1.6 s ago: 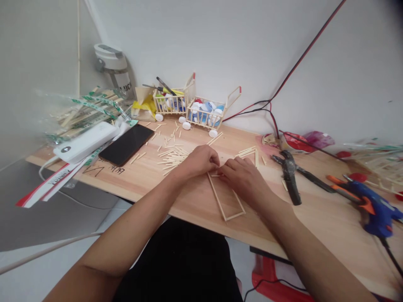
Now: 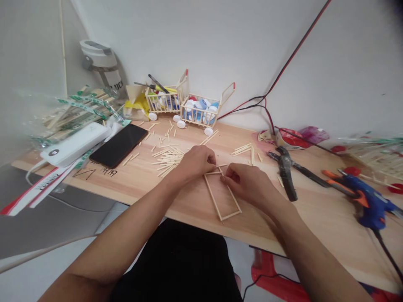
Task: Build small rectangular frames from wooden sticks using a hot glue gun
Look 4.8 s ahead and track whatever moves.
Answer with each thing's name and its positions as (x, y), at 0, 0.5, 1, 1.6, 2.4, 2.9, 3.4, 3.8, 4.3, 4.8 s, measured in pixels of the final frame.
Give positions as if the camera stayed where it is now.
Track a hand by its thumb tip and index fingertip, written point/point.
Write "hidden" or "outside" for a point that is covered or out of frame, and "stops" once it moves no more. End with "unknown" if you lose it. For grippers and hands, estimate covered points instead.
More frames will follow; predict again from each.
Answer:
rectangular wooden stick frame: (222, 194) (225, 194) (228, 192) (229, 184) (229, 180) (229, 180) (231, 179) (228, 181) (231, 185) (230, 183)
left hand: (213, 166)/(215, 168) (213, 166)/(215, 168) (214, 166)/(216, 166) (217, 161)/(219, 160) (216, 159)/(218, 160) (215, 159)/(217, 160) (216, 153)/(216, 153) (209, 161)/(212, 160) (207, 174)/(213, 173) (209, 180)/(212, 174)
right hand: (226, 177)/(232, 182) (227, 175)/(231, 181) (228, 173)/(231, 178) (232, 167)/(236, 170) (231, 165)/(229, 167) (230, 165)/(228, 166) (232, 164)/(229, 165) (228, 167)/(223, 166) (226, 168)/(226, 171) (225, 169)/(225, 170)

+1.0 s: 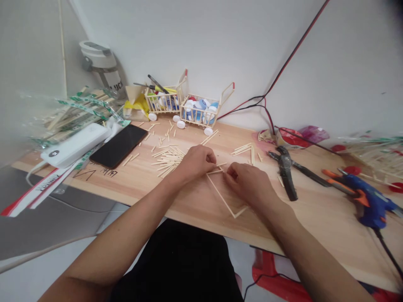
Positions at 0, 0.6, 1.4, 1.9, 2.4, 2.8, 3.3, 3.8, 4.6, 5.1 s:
rectangular wooden stick frame: (227, 192) (229, 184) (229, 180) (228, 180) (230, 179) (228, 180) (231, 185) (229, 183) (226, 181) (226, 180)
left hand: (214, 166)/(215, 167) (217, 161)/(219, 160) (215, 159)/(217, 160) (215, 159)/(217, 160) (216, 153)/(216, 153) (209, 161)/(211, 160) (207, 175)/(213, 173) (209, 180)/(212, 174) (205, 171)/(210, 174) (210, 178)/(215, 174)
right hand: (228, 173)/(231, 178) (231, 167)/(235, 170) (230, 165)/(229, 167) (230, 164)/(228, 166) (231, 164)/(229, 165) (227, 167)/(223, 166) (226, 168)/(225, 171) stops

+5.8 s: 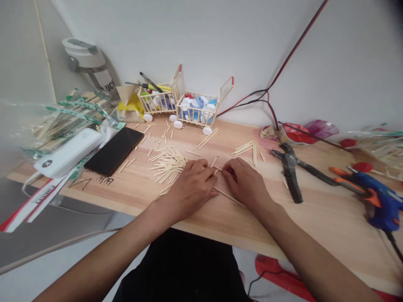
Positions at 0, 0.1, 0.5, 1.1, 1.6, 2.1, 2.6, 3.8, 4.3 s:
left hand: (219, 192)/(216, 182) (219, 192)/(216, 183) (225, 192)/(217, 185) (220, 189)/(217, 185) (199, 168)/(206, 167) (206, 166)/(208, 166) (210, 169)/(214, 169) (215, 169)/(215, 164) (216, 167)/(207, 140)

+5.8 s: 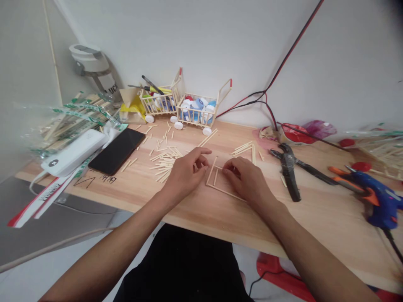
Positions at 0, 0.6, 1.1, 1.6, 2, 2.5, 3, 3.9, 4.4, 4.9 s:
left hand: (204, 167)/(211, 153) (201, 171)/(214, 160) (201, 169)/(208, 158) (214, 166)/(211, 165) (214, 166)/(212, 167) (212, 167)/(213, 169) stops

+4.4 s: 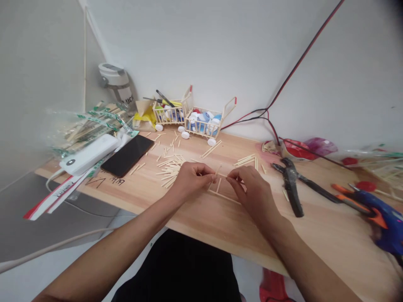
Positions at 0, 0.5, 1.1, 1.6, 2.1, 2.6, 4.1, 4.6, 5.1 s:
rectangular wooden stick frame: (228, 187) (228, 188) (229, 178) stops
left hand: (215, 176)/(216, 179) (215, 177)/(216, 179) (210, 165)/(207, 166) (210, 164)/(206, 166) stops
right hand: (229, 177)/(230, 181) (228, 178)/(228, 180) (257, 159)/(244, 163) (243, 164)/(239, 169) stops

